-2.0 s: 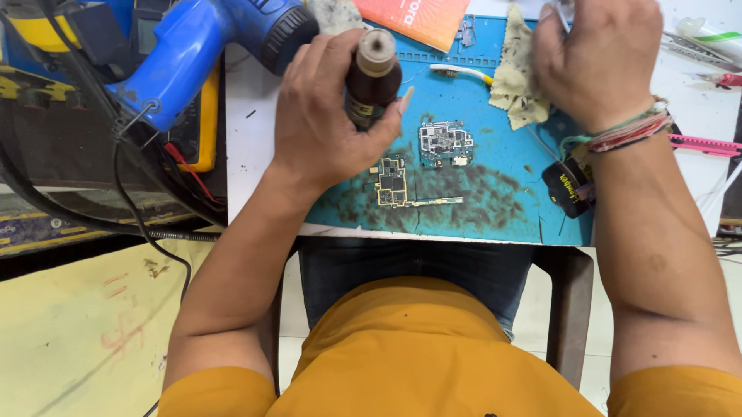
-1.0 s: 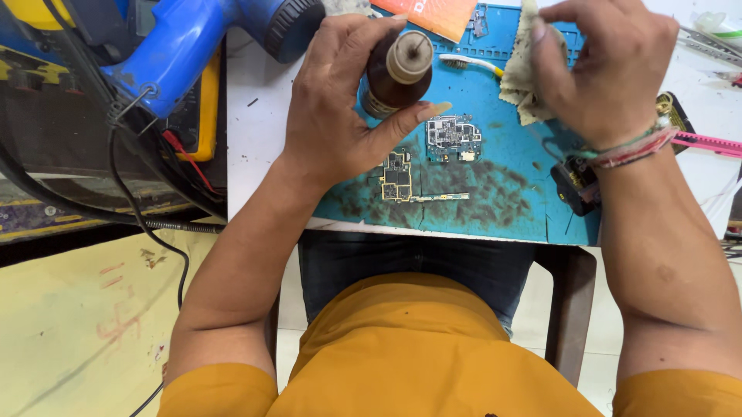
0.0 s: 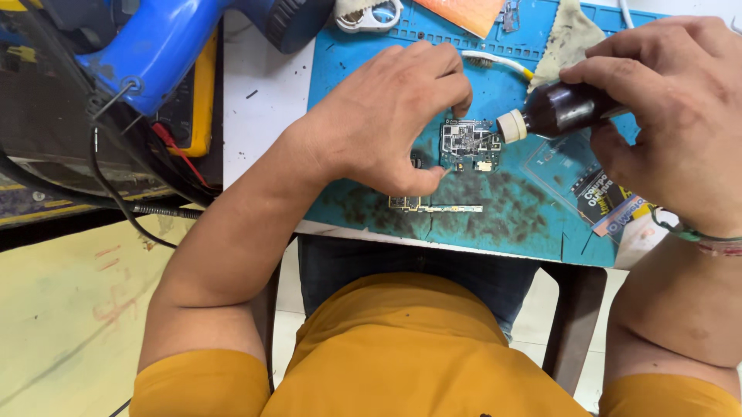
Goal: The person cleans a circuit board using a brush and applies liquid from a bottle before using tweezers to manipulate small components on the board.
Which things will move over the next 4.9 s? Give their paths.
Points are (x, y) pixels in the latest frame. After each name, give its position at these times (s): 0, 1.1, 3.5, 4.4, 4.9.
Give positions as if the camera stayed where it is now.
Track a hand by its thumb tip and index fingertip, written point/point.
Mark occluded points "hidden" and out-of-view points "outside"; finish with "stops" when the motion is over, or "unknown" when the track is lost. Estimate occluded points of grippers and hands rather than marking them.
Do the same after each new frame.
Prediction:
dark brown bottle with white cap: (565, 109) (558, 113) outside hidden hidden
yellow and white toothbrush: (527, 74) (527, 74) (527, 74) (665, 12) (577, 81)
stained beige cloth: (565, 44) (565, 44) (565, 44) (627, 38) (567, 125)
left hand: (434, 170)/(445, 114) (436, 174)/(448, 119) (464, 39)/(462, 10) (438, 128)/(450, 106) (448, 127)/(464, 103)
right hand: (612, 123)/(573, 73) (615, 122)/(578, 82) (610, 42)/(638, 30) (642, 50)/(650, 45) (581, 82)/(587, 74)

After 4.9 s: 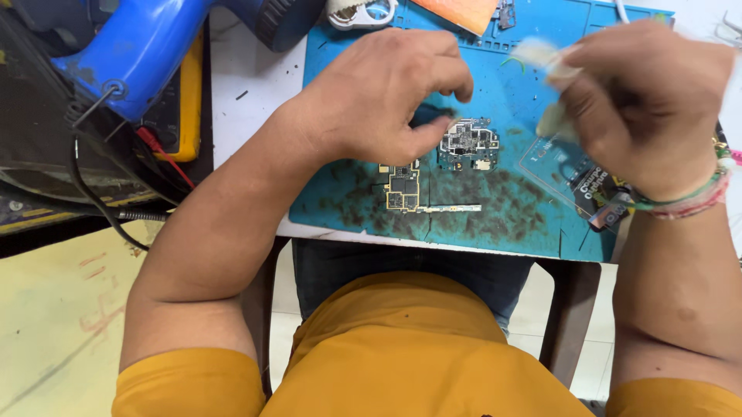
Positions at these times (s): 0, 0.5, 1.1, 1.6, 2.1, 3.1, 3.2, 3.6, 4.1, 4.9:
yellow and white toothbrush: (568, 72) (534, 144) (586, 66) (701, 46) (511, 165) (525, 149) (520, 148) (499, 151) (512, 148) (517, 152)
stained beige cloth: (559, 116) (566, 172) (572, 116) (633, 1) stops
left hand: (442, 122)/(457, 98) (434, 160)/(458, 124) (438, 169)/(460, 122) (438, 169)/(462, 119) (440, 172)/(465, 123) (441, 172)/(459, 128) stops
right hand: (572, 73)/(577, 66) (540, 148)/(530, 135) (588, 78)/(586, 70) (633, 74)/(634, 53) (509, 169)/(501, 153) (509, 155)/(519, 146) (506, 156)/(515, 146) (499, 156)/(509, 144) (512, 153)/(522, 147) (507, 155)/(518, 149)

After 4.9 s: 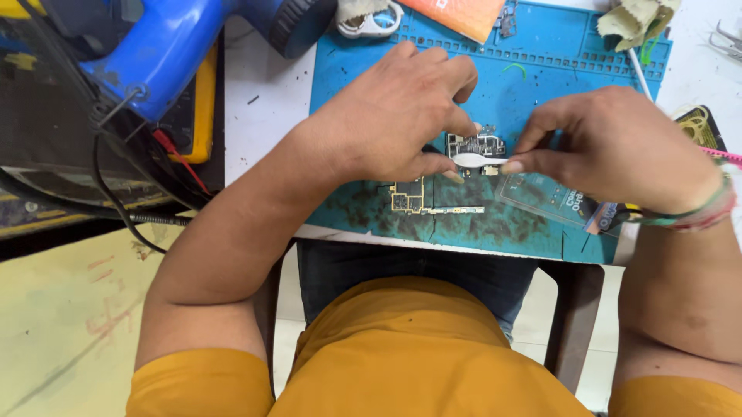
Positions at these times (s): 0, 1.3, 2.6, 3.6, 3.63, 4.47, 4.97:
yellow and white toothbrush: (522, 162) (518, 162) (509, 160) (539, 153) (540, 151) (586, 59) (586, 59)
left hand: (449, 179)/(465, 140) (443, 182)/(465, 141) (445, 186)/(461, 144) (448, 185)/(468, 143) (448, 185)/(469, 142) (447, 181)/(481, 114) (428, 182)/(484, 121)
right hand: (511, 165)/(522, 159) (512, 168)/(516, 157) (514, 171)/(563, 157) (523, 164)/(570, 150) (526, 163)/(573, 149) (711, 46)/(711, 42) (702, 50)/(708, 50)

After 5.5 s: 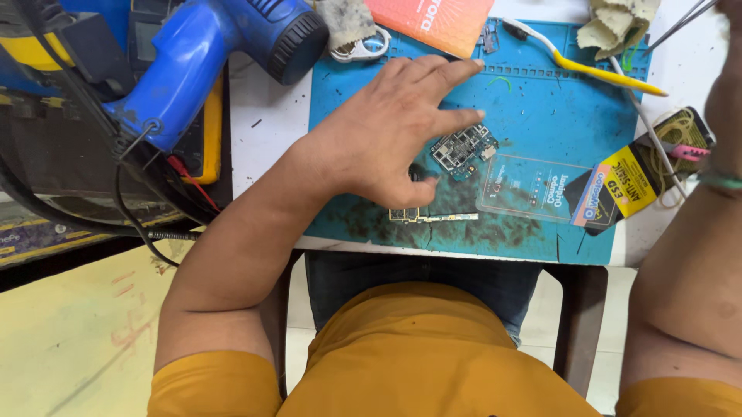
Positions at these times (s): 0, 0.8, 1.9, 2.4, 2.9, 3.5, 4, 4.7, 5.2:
metal tweezers: hidden (550, 125) (540, 130) (538, 130) (541, 132) stops
left hand: (428, 185)/(471, 114) (435, 184)/(449, 122) stops

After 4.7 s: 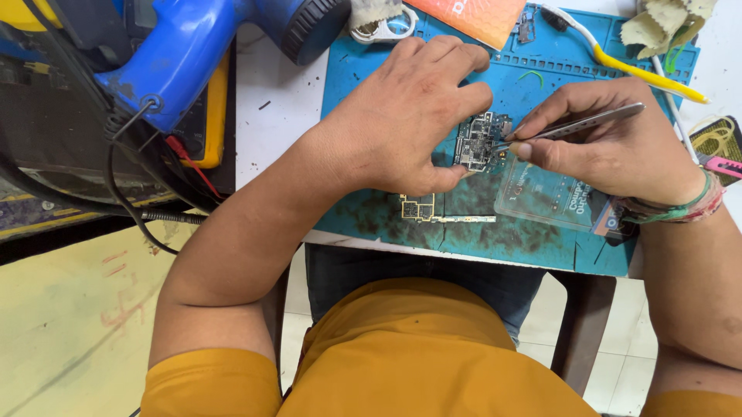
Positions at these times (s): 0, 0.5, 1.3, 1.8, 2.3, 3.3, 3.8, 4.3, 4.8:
metal tweezers: (573, 125) (572, 129) (579, 124) (609, 102) (617, 78) (567, 111) stops
left hand: (456, 174)/(477, 105) (456, 174)/(473, 108) (463, 173)/(484, 106) (480, 138)/(468, 122) (465, 175)/(477, 110) (458, 181)/(479, 116) stops
right hand: (527, 154)/(524, 138) (532, 159)/(527, 142) (539, 152)/(538, 131) (575, 120)/(572, 102) (549, 88)/(551, 86) (520, 139)/(522, 133) (519, 140)/(521, 135) (522, 136)/(519, 132) (523, 136)/(519, 132)

